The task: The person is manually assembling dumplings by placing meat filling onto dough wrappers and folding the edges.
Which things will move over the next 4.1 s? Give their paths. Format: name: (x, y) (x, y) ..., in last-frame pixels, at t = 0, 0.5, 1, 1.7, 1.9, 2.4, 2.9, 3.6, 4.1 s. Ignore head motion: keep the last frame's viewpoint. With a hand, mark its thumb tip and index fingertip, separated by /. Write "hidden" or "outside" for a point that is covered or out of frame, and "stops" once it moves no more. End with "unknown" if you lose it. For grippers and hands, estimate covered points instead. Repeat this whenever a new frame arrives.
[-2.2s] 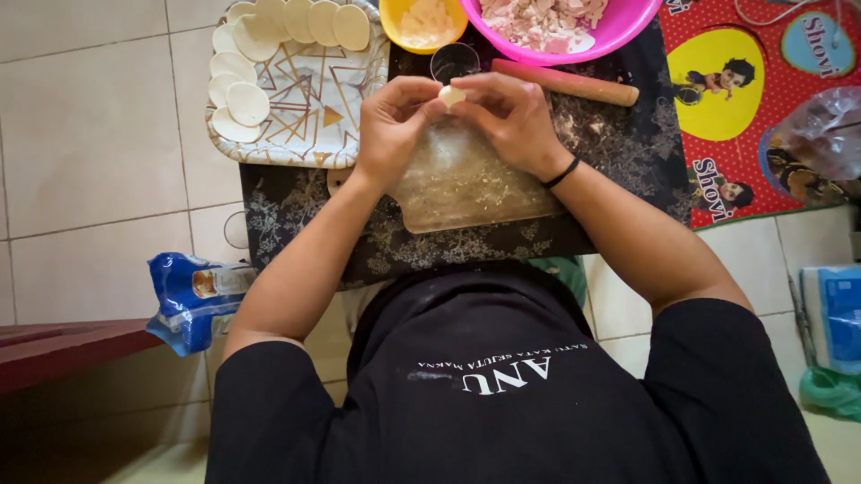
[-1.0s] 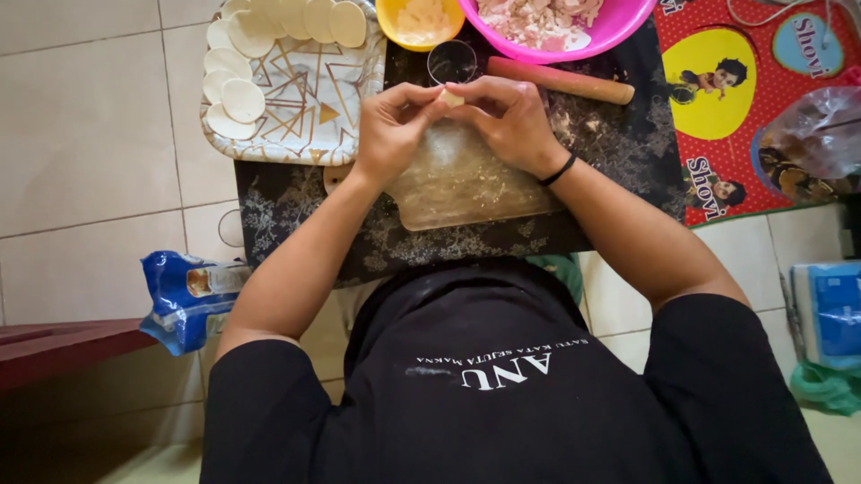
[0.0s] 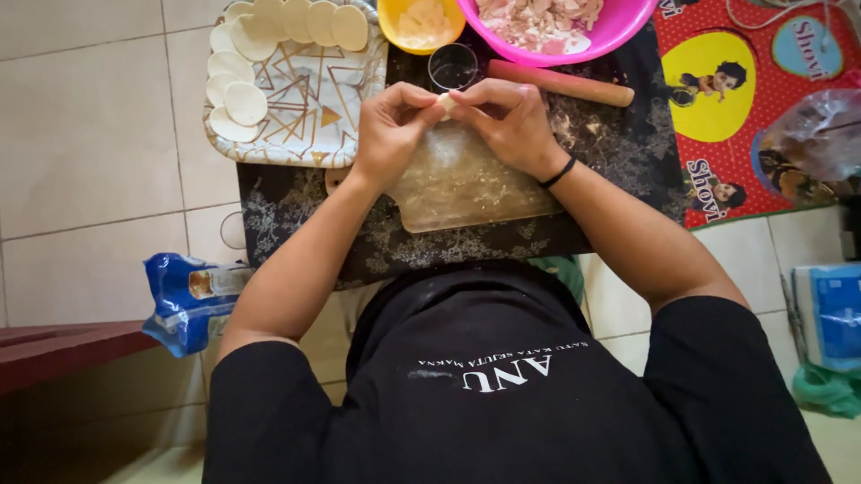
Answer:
left hand: (442, 111)/(437, 104) (446, 106)/(446, 79) (446, 107)/(447, 93) (447, 110)/(444, 81) (444, 107)/(442, 79) (443, 105)/(441, 96) (445, 109)/(438, 79) (450, 104)/(445, 79) (450, 104)/(441, 88)
right hand: (453, 110)/(453, 97) (453, 115)/(453, 81) (451, 120)/(449, 93) (451, 115)/(444, 85) (455, 114)/(446, 79) (456, 114)/(453, 77) (456, 109)/(450, 75) (457, 110)/(448, 82) (457, 110)/(450, 75)

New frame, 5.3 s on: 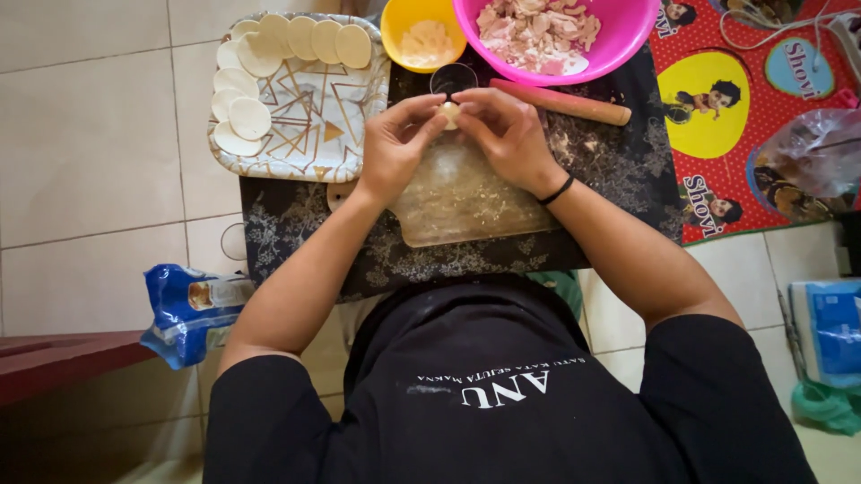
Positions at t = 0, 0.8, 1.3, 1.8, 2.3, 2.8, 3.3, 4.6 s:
left hand: (446, 123)/(443, 95) (447, 122)/(437, 107) (453, 122)/(446, 92) (446, 119)/(439, 109) (446, 120)/(443, 100) (443, 127)/(443, 110) stops
right hand: (456, 122)/(450, 101) (453, 130)/(448, 103) (453, 128)/(451, 101) (452, 131)/(451, 104) (448, 140)/(444, 103) (456, 130)/(449, 102) (449, 135)/(439, 99) (455, 128)/(447, 101)

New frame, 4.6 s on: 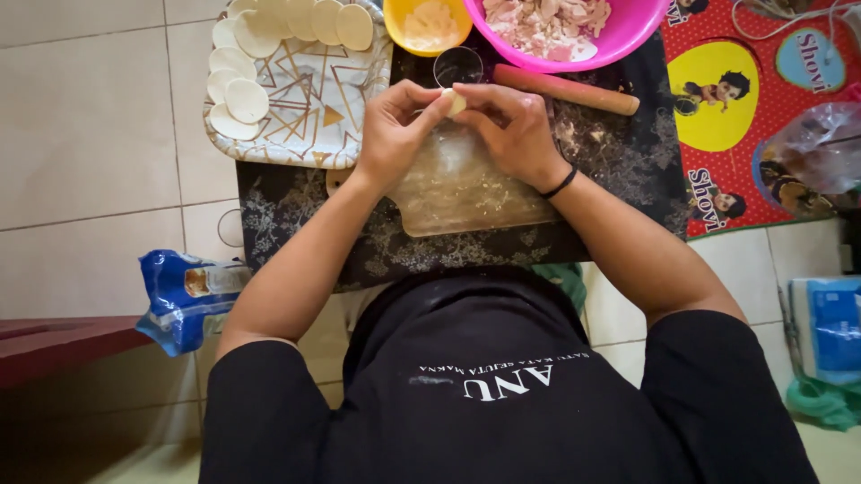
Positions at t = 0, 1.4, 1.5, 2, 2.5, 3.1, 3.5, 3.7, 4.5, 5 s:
left hand: (448, 107)/(447, 100) (450, 112)/(450, 88) (451, 114)/(453, 95) (448, 109)/(446, 85) (444, 106)/(443, 80) (443, 103)/(440, 84) (449, 119)/(439, 75) (452, 116)/(445, 80) (451, 115)/(450, 111) (453, 119)/(457, 105)

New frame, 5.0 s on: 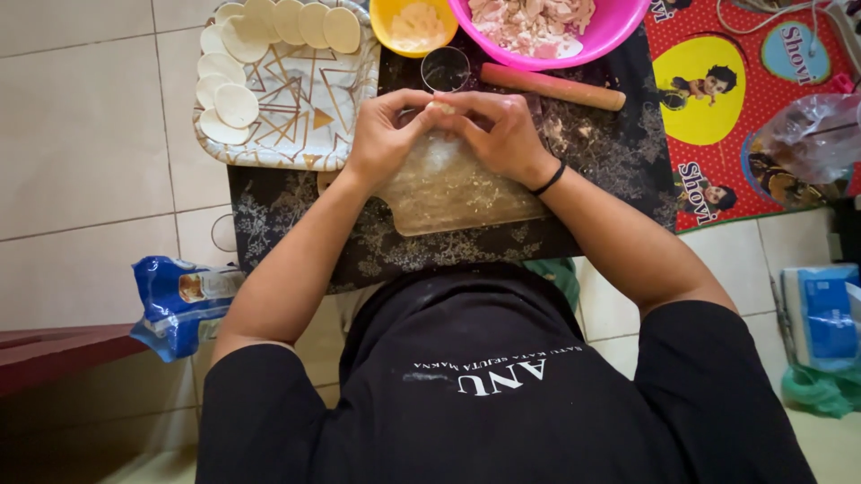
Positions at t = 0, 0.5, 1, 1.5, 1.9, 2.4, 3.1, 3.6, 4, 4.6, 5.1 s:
left hand: (440, 117)/(444, 104) (439, 105)/(441, 96) (440, 107)/(443, 99) (438, 106)/(439, 96) (442, 111)/(443, 108) (439, 105)/(443, 93) (441, 108)/(441, 79) (437, 109)/(438, 82) (441, 109)/(437, 94) (437, 109)/(434, 103) (443, 114)/(438, 98)

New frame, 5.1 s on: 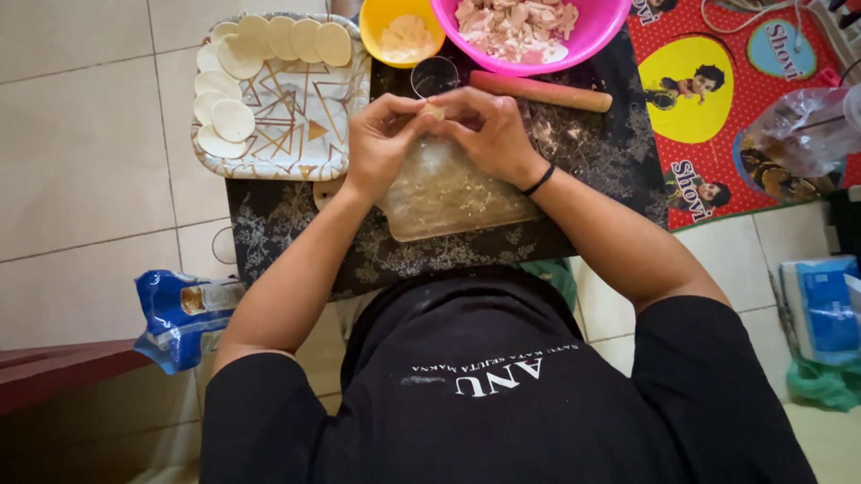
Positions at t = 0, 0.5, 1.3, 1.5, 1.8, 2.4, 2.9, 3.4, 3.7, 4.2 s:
left hand: (433, 123)/(429, 108) (431, 117)/(424, 109) (440, 118)/(432, 96) (438, 119)/(431, 99) (434, 115)/(428, 99) (432, 115)/(430, 99) (434, 114)/(426, 103) (431, 110)/(425, 96) (434, 116)/(428, 101) (431, 118)/(423, 89)

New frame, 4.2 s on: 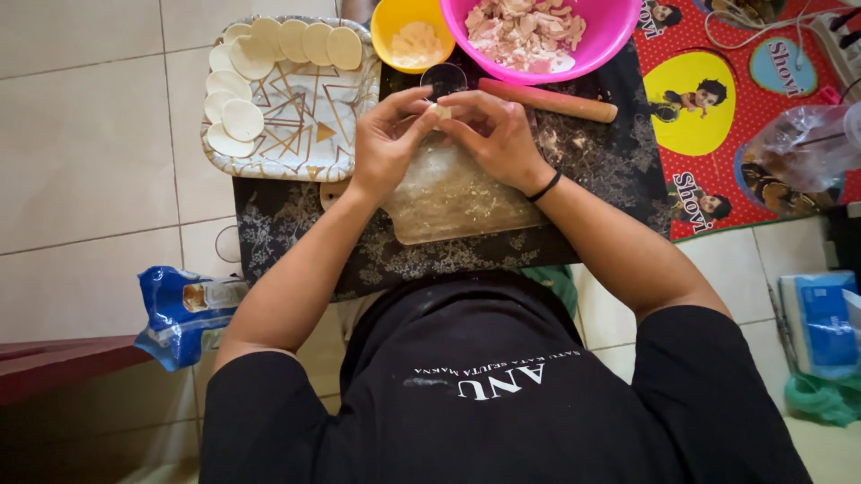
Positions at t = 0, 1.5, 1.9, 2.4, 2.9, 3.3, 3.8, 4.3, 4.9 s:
left hand: (436, 120)/(429, 92) (436, 124)/(433, 117) (439, 123)/(437, 99) (437, 124)/(433, 115) (439, 129)/(438, 111) (438, 124)/(438, 102) (436, 119)/(434, 106) (437, 119)/(431, 100) (437, 120)/(428, 110)
right hand: (441, 128)/(438, 101) (440, 129)/(438, 112) (442, 125)/(440, 96) (439, 142)/(433, 86) (438, 138)/(436, 81) (438, 134)/(440, 76) (439, 133)/(436, 84) (440, 125)/(438, 109) (437, 131)/(437, 110)

